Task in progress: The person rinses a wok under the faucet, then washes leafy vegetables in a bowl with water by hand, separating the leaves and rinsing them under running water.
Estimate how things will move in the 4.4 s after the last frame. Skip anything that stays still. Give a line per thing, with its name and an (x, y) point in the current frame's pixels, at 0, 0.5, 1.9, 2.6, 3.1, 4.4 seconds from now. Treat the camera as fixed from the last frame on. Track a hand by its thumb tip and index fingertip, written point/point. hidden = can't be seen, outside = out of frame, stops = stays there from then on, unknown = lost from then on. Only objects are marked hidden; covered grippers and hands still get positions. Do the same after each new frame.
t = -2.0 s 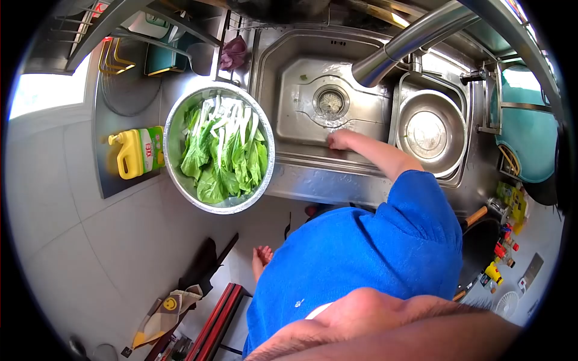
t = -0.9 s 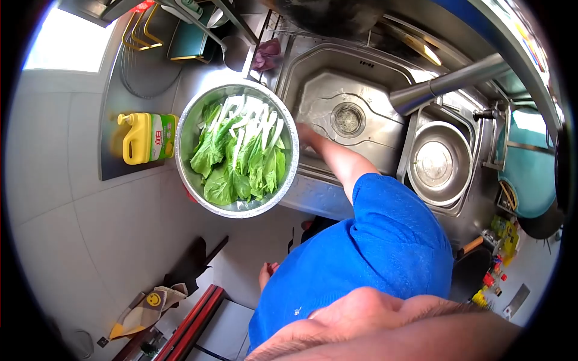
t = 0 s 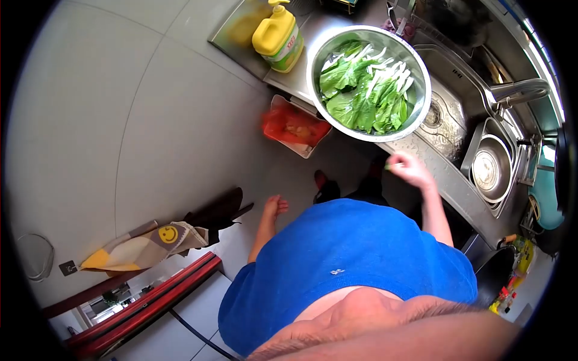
left hand: (279, 194)/(281, 196) (263, 217)/(264, 219) unknown
right hand: (393, 165)/(395, 164) (286, 126)/(284, 128) (292, 130)/(293, 127) (334, 176)/(331, 175) (508, 144)/(505, 144) (486, 95)/(481, 95)

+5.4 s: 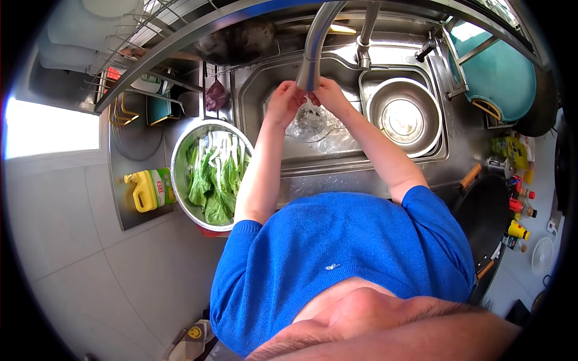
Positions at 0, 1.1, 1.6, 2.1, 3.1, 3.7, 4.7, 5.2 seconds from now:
left hand: (294, 85)/(297, 85) (302, 113)/(307, 106) (303, 148)/(302, 142) (299, 174)/(299, 171) (295, 172)/(294, 169) unknown
right hand: (307, 84)/(308, 91) (383, 57)/(388, 49) (331, 145)/(330, 143) (338, 163)/(338, 160) (348, 159)/(348, 157) stops

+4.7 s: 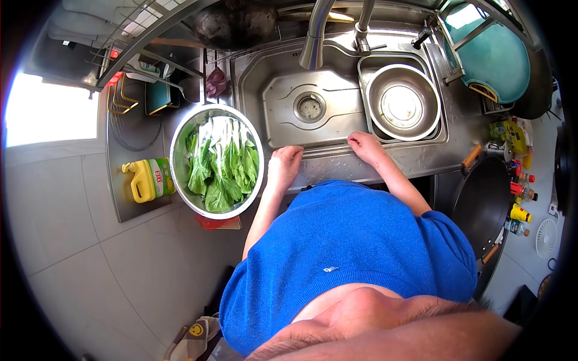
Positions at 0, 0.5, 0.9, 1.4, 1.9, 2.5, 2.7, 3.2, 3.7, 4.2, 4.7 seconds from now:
left hand: (300, 153)/(300, 150) (301, 153)/(301, 150) (301, 153)/(301, 150) (301, 153)/(301, 150) (324, 151)/(324, 148) (384, 178)/(386, 175) (366, 188)/(368, 184) (320, 205)/(315, 205) (259, 183)/(255, 179) (235, 203)/(225, 193) (433, 183)/(441, 164)
right hand: (351, 141)/(351, 141) (351, 141)/(351, 140) (351, 141)/(351, 140) (350, 141)/(349, 140) (361, 151)/(358, 146) (399, 205)/(397, 202) (389, 220)/(388, 216) (378, 231)/(378, 227) (426, 217)/(425, 212) (433, 222)/(433, 219) (495, 253)/(497, 255)

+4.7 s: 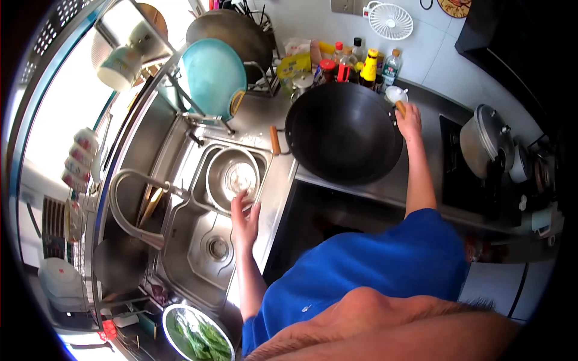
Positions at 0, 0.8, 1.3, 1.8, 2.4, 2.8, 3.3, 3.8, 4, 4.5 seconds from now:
black wok with wooden handles: (344, 133) (312, 160) (230, 232) (220, 264) (214, 264) (214, 265) (221, 258) (229, 239) (229, 242) (213, 241)
left hand: (258, 205)/(244, 192) (236, 204)/(244, 208) (216, 313)/(222, 307) (223, 324)/(231, 326) (219, 320)/(229, 321) (221, 321)/(230, 322) (225, 326)/(233, 326) (193, 310)/(196, 305) (182, 306)/(187, 302) (193, 313)/(198, 306)
right hand: (397, 109)/(402, 105) (352, 94)/(350, 96) (190, 178)/(193, 178) (169, 217)/(173, 218) (182, 190)/(184, 187) (166, 250)/(172, 253) (169, 213)/(178, 206) (206, 186)/(204, 181) (219, 186)/(213, 181) (186, 184)/(180, 179)

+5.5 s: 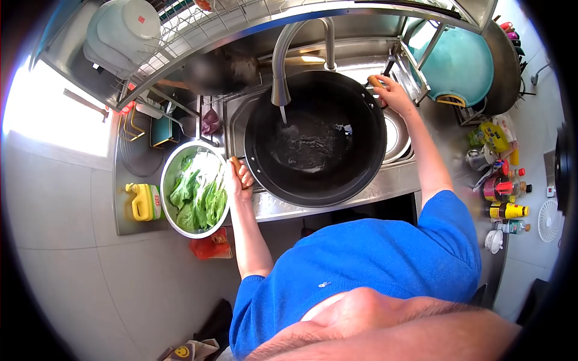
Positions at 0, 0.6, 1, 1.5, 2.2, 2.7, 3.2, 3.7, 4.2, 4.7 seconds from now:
black wok with wooden handles: (315, 139) (316, 139) (310, 155) (301, 141) (283, 132) (289, 133) (281, 153) (273, 171) (335, 190) (440, 235)
left hand: (227, 162)/(240, 163) (232, 168)/(245, 168) (222, 182)/(234, 183) (210, 178)/(222, 176) (207, 128)/(214, 121) (205, 134)/(212, 129) (207, 142)/(221, 128) (208, 132)/(225, 113) (191, 200)/(228, 161) (397, 153)/(404, 162)
right hand: (375, 90)/(373, 77) (375, 85)/(372, 71) (364, 104)/(362, 93) (347, 90)/(343, 80) (301, 117)/(299, 117) (347, 84)/(348, 82) (291, 142)/(292, 140) (275, 164)/(273, 165) (340, 149)/(338, 151) (467, 233)/(468, 229)

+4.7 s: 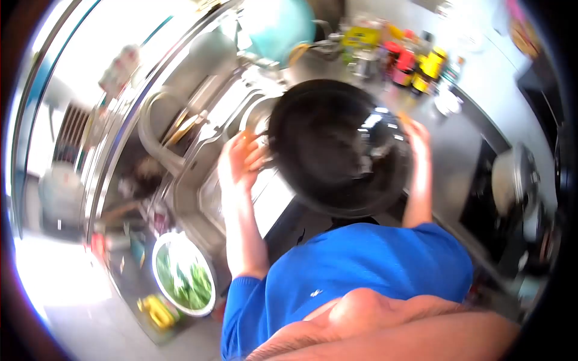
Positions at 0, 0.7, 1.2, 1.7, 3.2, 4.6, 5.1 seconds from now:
black wok with wooden handles: (340, 149) (407, 118) (404, 112) (403, 106) stops
small empty steel bowl: (259, 117) (259, 117) (259, 117) (264, 129) (272, 124) (215, 165) (215, 165)
left hand: (242, 133)/(256, 133) (350, 84)/(351, 90) (344, 95)/(338, 96) (255, 207)/(254, 205) (231, 232)/(234, 231) (189, 273)/(174, 276) (183, 287)/(190, 285)
right hand: (404, 123)/(404, 119) (465, 129)/(466, 128) (460, 112)/(467, 108) (291, 124)/(295, 117) (289, 103)/(290, 101) (198, 283)/(194, 275) (176, 260)/(175, 253)

